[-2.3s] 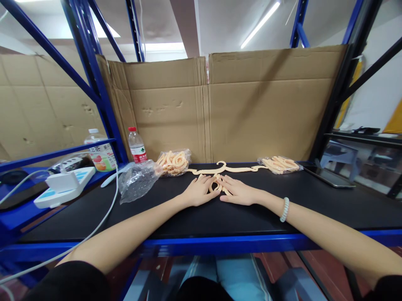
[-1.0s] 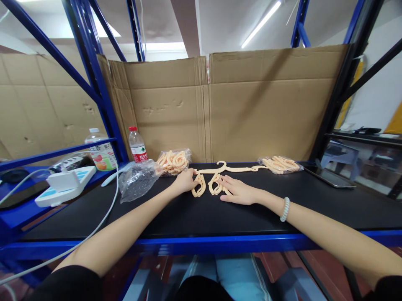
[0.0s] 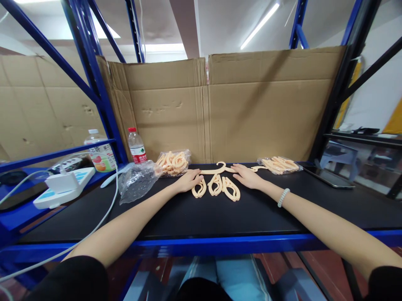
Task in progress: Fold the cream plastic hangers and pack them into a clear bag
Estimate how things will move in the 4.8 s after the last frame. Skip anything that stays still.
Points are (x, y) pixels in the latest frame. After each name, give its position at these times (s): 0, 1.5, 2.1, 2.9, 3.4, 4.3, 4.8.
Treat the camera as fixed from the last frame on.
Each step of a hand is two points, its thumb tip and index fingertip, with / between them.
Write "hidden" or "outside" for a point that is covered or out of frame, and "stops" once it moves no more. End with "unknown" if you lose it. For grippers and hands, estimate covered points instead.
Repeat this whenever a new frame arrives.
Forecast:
cream folding plastic hanger: (224, 169) (231, 160) (237, 153) (226, 162) (214, 158) (210, 161) (210, 162)
left hand: (202, 176)/(203, 174) (197, 166)/(196, 162) (199, 165)/(196, 162) (216, 181)/(216, 174) (198, 166)/(198, 163) (189, 164)/(190, 162) (192, 164)/(191, 163)
right hand: (234, 175)/(229, 169) (239, 164)/(236, 165) (243, 159)/(241, 159) (234, 167)/(232, 166) (232, 167)/(229, 166) (232, 170)/(228, 168) (232, 169)/(231, 163)

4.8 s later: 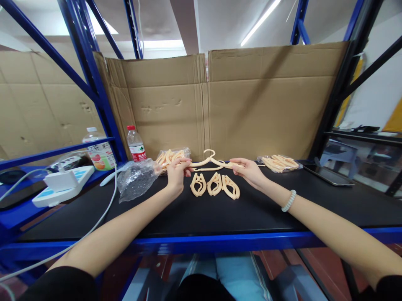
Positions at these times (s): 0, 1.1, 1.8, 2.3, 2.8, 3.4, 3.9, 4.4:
cream folding plastic hanger: (210, 160) (219, 182) (221, 184) (223, 190) (241, 180) (246, 184) (245, 185) hidden
left hand: (191, 162)/(190, 161) (209, 170)/(203, 165) (215, 174)/(211, 176) (217, 176)/(213, 174) (212, 172)/(209, 172) (218, 192)/(220, 181) (207, 192)/(207, 168) (212, 186)/(211, 172)
right hand: (232, 167)/(230, 161) (227, 168)/(223, 169) (219, 182)/(214, 180) (217, 183)/(219, 187) (235, 173)/(235, 179) (240, 177)/(244, 182) (226, 189)/(224, 174) (224, 183)/(222, 173)

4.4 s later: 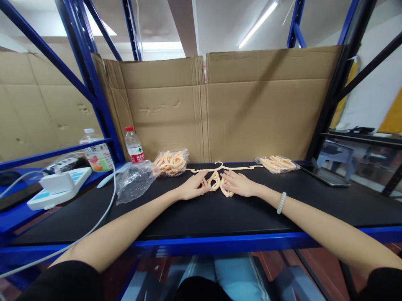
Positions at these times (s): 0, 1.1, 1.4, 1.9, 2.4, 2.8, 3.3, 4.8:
cream folding plastic hanger: (222, 167) (222, 168) (222, 167) (225, 160) (229, 145) (217, 150) (213, 162) (216, 190)
left hand: (211, 187)/(210, 173) (196, 174)/(199, 169) (198, 176)/(201, 169) (196, 172)/(197, 165) (197, 167)/(192, 162) (194, 163)/(190, 161) (211, 180)/(211, 176) (214, 177)/(210, 177)
right hand: (222, 184)/(221, 174) (249, 166)/(242, 163) (243, 170)/(239, 167) (247, 163)/(246, 165) (252, 154)/(251, 155) (241, 159)/(239, 161) (240, 160)/(237, 162) (220, 180)/(218, 161)

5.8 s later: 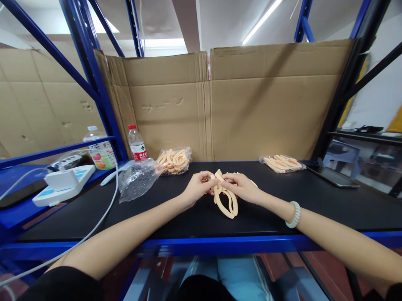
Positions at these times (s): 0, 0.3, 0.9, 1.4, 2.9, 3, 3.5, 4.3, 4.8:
cream folding plastic hanger: (203, 184) (203, 184) (203, 184) (203, 184) (199, 166) stops
cream folding plastic hanger: (217, 181) (217, 181) (217, 181) (217, 181) (209, 165) stops
cream folding plastic hanger: (231, 185) (231, 185) (231, 185) (231, 185) (222, 169) stops
cream folding plastic hanger: (246, 184) (246, 184) (246, 184) (246, 184) (234, 166) (233, 170) stops
cream folding plastic hanger: (225, 197) (227, 194) (255, 175) (259, 180) (247, 169) (245, 169) (245, 169) (245, 169) hidden
clear plastic bag: (137, 179) (137, 179) (137, 179) (137, 179) (137, 179) (137, 179) (135, 178) (133, 179) (185, 157)
left hand: (222, 180)/(216, 183) (221, 177)/(219, 179) (217, 183)/(219, 179) (218, 192)/(218, 181) (208, 182)/(217, 167) (198, 172)/(200, 156) (170, 170)/(178, 156) (168, 169)/(176, 159) (206, 170)/(216, 166)
right hand: (220, 183)/(220, 188) (220, 183)/(216, 175) (251, 166)/(247, 167) (251, 172)/(255, 178) (221, 179)/(220, 170) (219, 186)/(217, 176) (221, 187)/(219, 184) (221, 188)/(219, 185) (228, 165)/(224, 166)

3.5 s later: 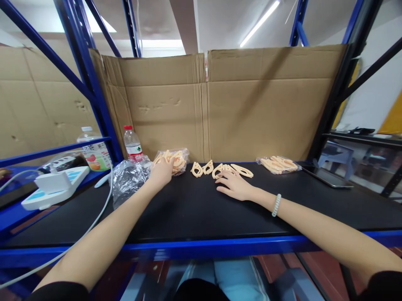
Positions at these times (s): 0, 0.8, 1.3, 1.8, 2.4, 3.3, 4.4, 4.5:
cream folding plastic hanger: (242, 171) (242, 171) hidden hidden hidden (242, 171) (248, 178) (247, 179)
clear plastic bag: (131, 180) (128, 181) (182, 159) (216, 191) (231, 209) (233, 198) stops
left hand: (167, 171)/(175, 158) (165, 171)/(173, 160) (203, 172)/(213, 167) (233, 222)/(243, 225) (224, 201)/(229, 192) (222, 208)/(233, 206) (221, 210)/(230, 209) (221, 210)/(229, 210)
right hand: (218, 188)/(216, 185) (218, 189)/(216, 186) (225, 167)/(222, 168) (225, 170)/(225, 166) (232, 175)/(223, 173) (240, 168)/(235, 168) (252, 176)/(241, 171) (256, 177)/(246, 174)

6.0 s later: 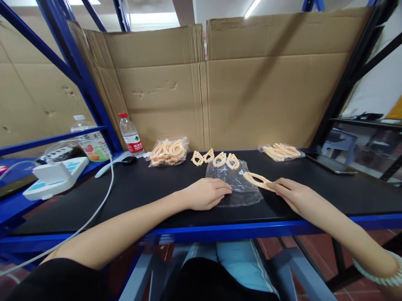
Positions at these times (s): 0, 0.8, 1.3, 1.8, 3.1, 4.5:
cream folding plastic hanger: (232, 161) (232, 161) (232, 161) (232, 161) (232, 161) (257, 175)
cream folding plastic hanger: (259, 181) (262, 194) (269, 203) (251, 188) (236, 176) (235, 176)
left hand: (224, 196)/(233, 194) (224, 196)/(234, 193) (225, 194)/(234, 190) (224, 194)/(236, 188) (221, 203)/(241, 185) (221, 201)/(242, 186)
right hand: (280, 191)/(265, 186) (290, 218)/(271, 204) (304, 230)/(294, 220) (300, 230)/(282, 209) (246, 193)/(239, 187) (271, 182)/(263, 181)

